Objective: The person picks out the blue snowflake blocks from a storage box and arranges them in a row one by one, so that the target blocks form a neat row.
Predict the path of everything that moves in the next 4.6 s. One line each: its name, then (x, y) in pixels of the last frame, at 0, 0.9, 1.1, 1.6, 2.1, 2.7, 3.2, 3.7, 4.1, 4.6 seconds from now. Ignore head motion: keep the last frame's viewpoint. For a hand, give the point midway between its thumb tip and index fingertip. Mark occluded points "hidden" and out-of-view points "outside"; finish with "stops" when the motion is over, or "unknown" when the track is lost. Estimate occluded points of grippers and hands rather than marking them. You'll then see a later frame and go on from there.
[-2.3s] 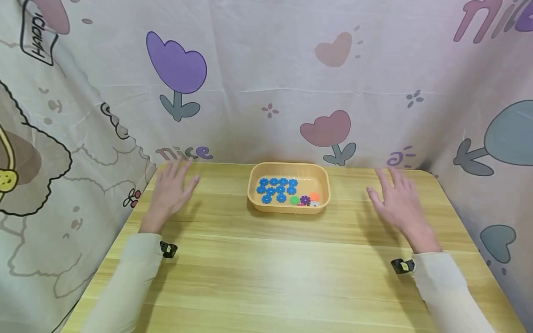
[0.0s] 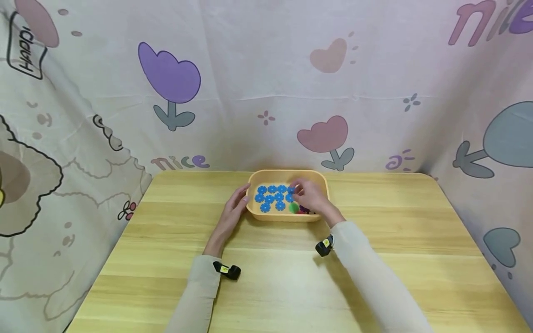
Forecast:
blue snowflake block: (290, 198) (290, 197) (290, 196) (294, 192) (298, 188) (308, 193) (312, 197) (306, 204) (290, 213) (267, 234)
right hand: (287, 193) (284, 198) (285, 196) (288, 189) (293, 185) (305, 191) (309, 200) (302, 207) (286, 216) (262, 238)

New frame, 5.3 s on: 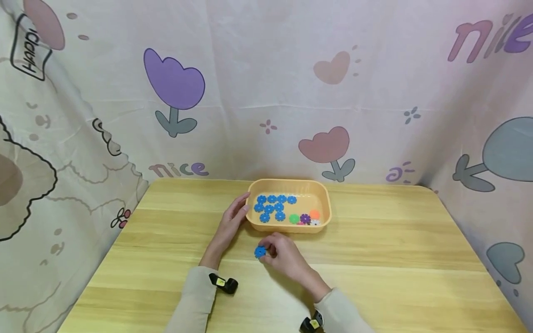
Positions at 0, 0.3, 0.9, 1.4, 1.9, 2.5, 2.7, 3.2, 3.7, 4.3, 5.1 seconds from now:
blue snowflake block: (291, 200) (291, 200) (291, 200) (291, 200) (291, 200) (292, 197) (292, 198) (292, 199) (293, 196) (298, 191) (302, 199)
right hand: (254, 255) (254, 254) (257, 249) (272, 223) (288, 198) (287, 196) (286, 198) (285, 199) (287, 195) (294, 192) (297, 201)

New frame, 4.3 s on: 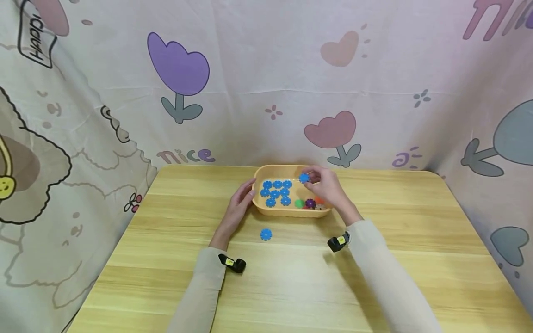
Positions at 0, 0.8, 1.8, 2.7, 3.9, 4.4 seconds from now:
blue snowflake block: (304, 179) (307, 186) (297, 207) (279, 232) stops
right hand: (299, 179) (303, 188) (291, 210) (273, 237) stops

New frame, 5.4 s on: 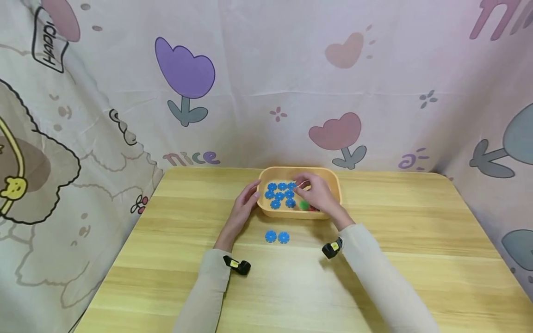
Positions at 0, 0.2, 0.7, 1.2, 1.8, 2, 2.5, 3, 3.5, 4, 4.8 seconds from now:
blue snowflake block: (291, 186) (291, 186) (292, 187) (294, 190) (300, 183) (301, 182) (307, 182) (311, 190) (313, 206) (309, 218) (297, 236)
right hand: (289, 185) (287, 184) (286, 187) (288, 191) (293, 183) (296, 181) (301, 184) (305, 192) (307, 209) (303, 223) (291, 239)

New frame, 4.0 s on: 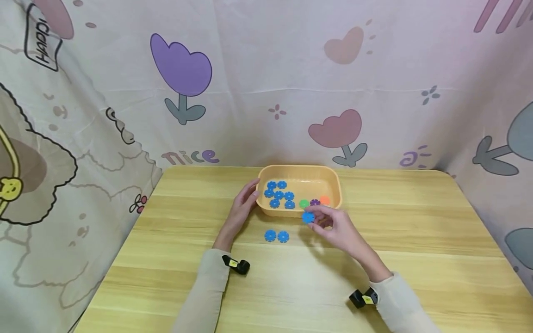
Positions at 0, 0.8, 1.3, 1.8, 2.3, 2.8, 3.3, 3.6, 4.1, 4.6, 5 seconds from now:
blue snowflake block: (309, 217) (296, 235) stops
blue snowflake block: (289, 196) (289, 196) (289, 196) (289, 196) (289, 196) (289, 196) (289, 196) (288, 195) (289, 193) (292, 190) (295, 185)
right hand: (303, 222) (291, 239) (290, 240) (291, 240) (290, 218) (287, 194) (285, 194) (282, 197) (283, 194) (286, 189) (289, 183)

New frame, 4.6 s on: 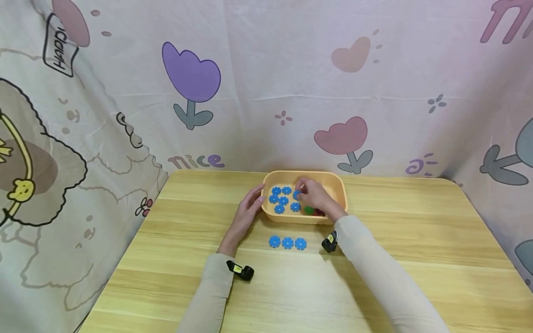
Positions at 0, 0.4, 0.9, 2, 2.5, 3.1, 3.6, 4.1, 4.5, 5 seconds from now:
blue snowflake block: (297, 195) (300, 190) (302, 188) (312, 204) (318, 223) (316, 235) (315, 243) stops
right hand: (291, 194) (294, 188) (297, 188) (307, 206) (312, 227) (311, 239) (310, 247) (310, 249) (309, 248) (305, 227)

